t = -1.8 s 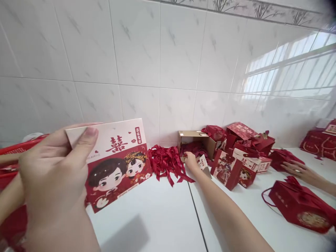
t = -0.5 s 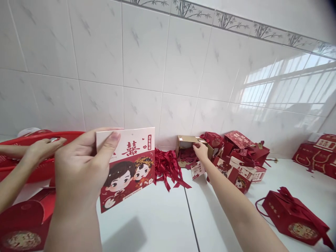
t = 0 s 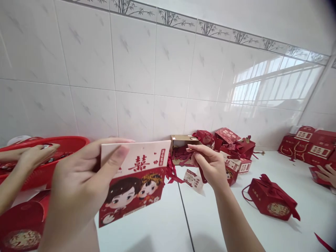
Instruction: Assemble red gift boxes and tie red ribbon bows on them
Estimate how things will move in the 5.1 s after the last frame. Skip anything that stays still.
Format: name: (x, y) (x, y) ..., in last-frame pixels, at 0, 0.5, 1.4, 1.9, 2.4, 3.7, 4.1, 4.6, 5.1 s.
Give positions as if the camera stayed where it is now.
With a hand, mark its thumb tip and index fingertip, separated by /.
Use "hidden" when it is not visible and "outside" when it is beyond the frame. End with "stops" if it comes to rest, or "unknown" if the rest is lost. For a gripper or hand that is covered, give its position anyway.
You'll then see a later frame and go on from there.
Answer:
cartoon couple gift box: (134, 181) (199, 242) (177, 219) (181, 219) (174, 219) (176, 193) (189, 192) (192, 183) (191, 203)
red handle strap: (202, 170) (210, 192) (194, 169) (196, 169) (189, 174) (189, 190) (196, 186) (177, 163) (163, 169)
left hand: (128, 148)/(130, 146) (192, 219)/(197, 223) (181, 185)/(185, 192) (184, 184)/(189, 191) (180, 186)/(186, 190) (179, 166)/(183, 164) (188, 172)/(189, 163) (179, 166)/(169, 154) (161, 161)/(144, 146)
right hand: (196, 153)/(188, 147) (202, 178)/(197, 172) (192, 168)/(187, 161) (198, 170)/(192, 171) (190, 175)/(181, 182) (190, 174)/(189, 174) (195, 167)/(204, 157) (198, 164)/(209, 165) (191, 191)/(200, 186)

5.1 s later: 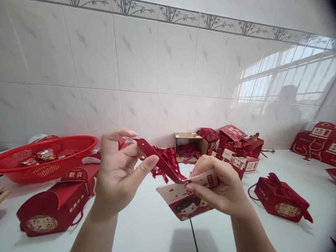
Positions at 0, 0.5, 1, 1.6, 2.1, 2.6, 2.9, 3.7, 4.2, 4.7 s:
cartoon couple gift box: (188, 196) (186, 199) (187, 197) (181, 175) (182, 171) (189, 168) (190, 167) (193, 165) (225, 135) (225, 135)
red handle strap: (160, 162) (174, 181) (175, 179) (184, 211) (183, 207) (185, 200) (185, 196) (191, 139) (226, 120) hidden
left hand: (158, 155)/(142, 141) (178, 177)/(186, 172) (183, 179)/(187, 177) (180, 195)/(194, 194) (182, 187)/(192, 186) (181, 192)/(202, 181) (181, 188)/(193, 178) (175, 159)/(166, 134) (158, 148)/(147, 125) (118, 148)/(107, 147)
right hand: (189, 185)/(197, 180) (191, 193)/(201, 189) (196, 192)/(202, 187) (199, 194)/(209, 202) (197, 191)/(210, 201) (201, 188)/(215, 202) (200, 186)/(215, 198) (207, 151)/(207, 154) (210, 142)/(218, 133) (197, 147)/(201, 137)

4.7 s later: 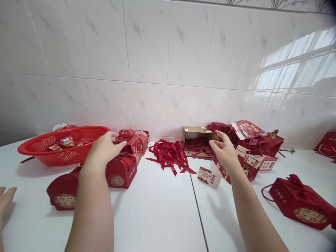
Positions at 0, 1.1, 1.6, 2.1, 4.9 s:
red floral calligraphy gift box: (134, 148) (198, 172) (148, 147) (128, 150) hidden
left hand: (129, 138)/(119, 136) (184, 154)/(175, 122) (143, 127)/(140, 124) (119, 126)/(112, 124) unknown
right hand: (209, 141)/(214, 130) (210, 151)/(217, 147) (196, 153)/(191, 153) (185, 164)/(187, 162) (185, 137)/(186, 137)

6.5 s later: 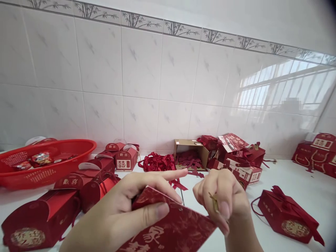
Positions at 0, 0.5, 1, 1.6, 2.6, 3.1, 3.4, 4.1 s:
red floral calligraphy gift box: (168, 228) (153, 247) (181, 240) (181, 236) (165, 197) (173, 187) (173, 188) (181, 185)
gold handle strap: (215, 204) (205, 218) (213, 205) (209, 200) (237, 198) (189, 190) (186, 187) (188, 183)
left hand: (167, 205)/(176, 202) outside (181, 242)/(195, 239) (178, 226)/(191, 226) (169, 168)/(172, 160) (175, 165)/(177, 160) (177, 169)/(181, 162) (182, 171)/(187, 164)
right hand: (219, 205)/(225, 225) (216, 215)/(209, 233) (204, 192)/(201, 198) (200, 190)/(195, 191) (240, 171)/(243, 164) (191, 178)/(191, 175) (187, 174)/(186, 171) (190, 167)/(198, 155)

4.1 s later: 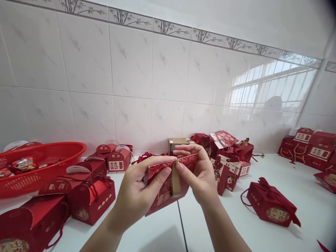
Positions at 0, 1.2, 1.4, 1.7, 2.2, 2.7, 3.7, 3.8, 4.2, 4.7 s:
red floral calligraphy gift box: (169, 182) (167, 180) (167, 179) (169, 180) (168, 181) (171, 179) (177, 198) (180, 196) (183, 192) (170, 178)
gold handle strap: (176, 179) (168, 187) (167, 187) (164, 192) (165, 190) (171, 175) (148, 177) (149, 175) (155, 173) (158, 183)
left hand: (170, 169)/(175, 161) (171, 173)/(173, 172) (172, 176)/(175, 174) (169, 176)/(176, 177) (168, 173)/(171, 170) (175, 179)/(165, 157) (134, 163)/(119, 165) (133, 167)/(123, 168) (146, 166)/(147, 155) (171, 180)/(174, 180)
right hand: (178, 165)/(186, 153) (175, 172)/(180, 167) (175, 175)/(180, 173) (176, 179)/(183, 176) (171, 178)/(179, 170) (176, 168)/(183, 167) (178, 189)/(186, 186) (181, 185)/(189, 183) (184, 183)/(193, 181) (176, 189)/(182, 192)

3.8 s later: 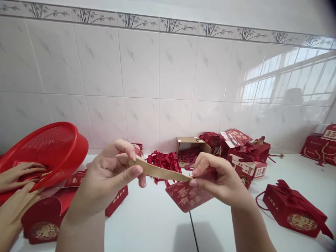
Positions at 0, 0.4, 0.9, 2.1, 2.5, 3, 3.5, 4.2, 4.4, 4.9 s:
red floral calligraphy gift box: (190, 193) (193, 190) (180, 175) (183, 176) (182, 167) (175, 167) (174, 170) (177, 169) (182, 165) (183, 165)
gold handle strap: (159, 172) (165, 170) (168, 179) (169, 187) (174, 182) (174, 184) (171, 187) (168, 183) stops
left hand: (144, 164)/(135, 164) (156, 163)/(157, 152) (181, 177)/(184, 177) (179, 183)/(184, 184) (179, 177)/(187, 176) (180, 179)/(188, 176) (179, 182)/(185, 177) (180, 181)/(188, 169) (179, 181)/(192, 173) (177, 179)/(187, 177)
right hand: (191, 182)/(200, 181) (194, 180)/(203, 179) (186, 186)/(192, 190) (187, 187)/(193, 189) (188, 174)/(194, 177) (190, 174)/(192, 177) (190, 177)/(189, 183) (191, 176)/(189, 185) stops

